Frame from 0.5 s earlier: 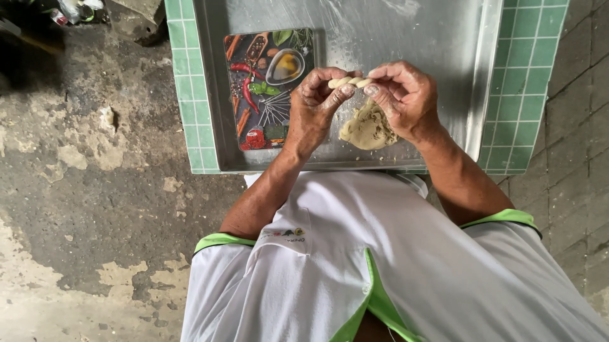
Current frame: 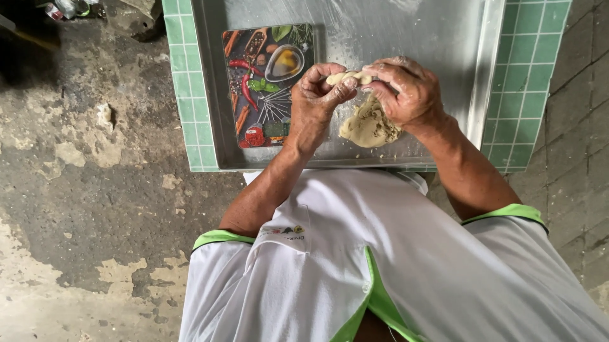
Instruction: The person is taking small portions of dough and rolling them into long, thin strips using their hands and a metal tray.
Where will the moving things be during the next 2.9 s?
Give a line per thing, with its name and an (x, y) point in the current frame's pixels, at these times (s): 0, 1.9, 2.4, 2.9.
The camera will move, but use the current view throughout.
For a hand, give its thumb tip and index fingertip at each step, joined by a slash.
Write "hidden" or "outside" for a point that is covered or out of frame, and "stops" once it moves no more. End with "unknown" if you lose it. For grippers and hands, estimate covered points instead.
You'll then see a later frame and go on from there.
twisted dough strip: (349, 78) outside stops
left hand: (351, 85)/(345, 74) outside outside (279, 3)/outside

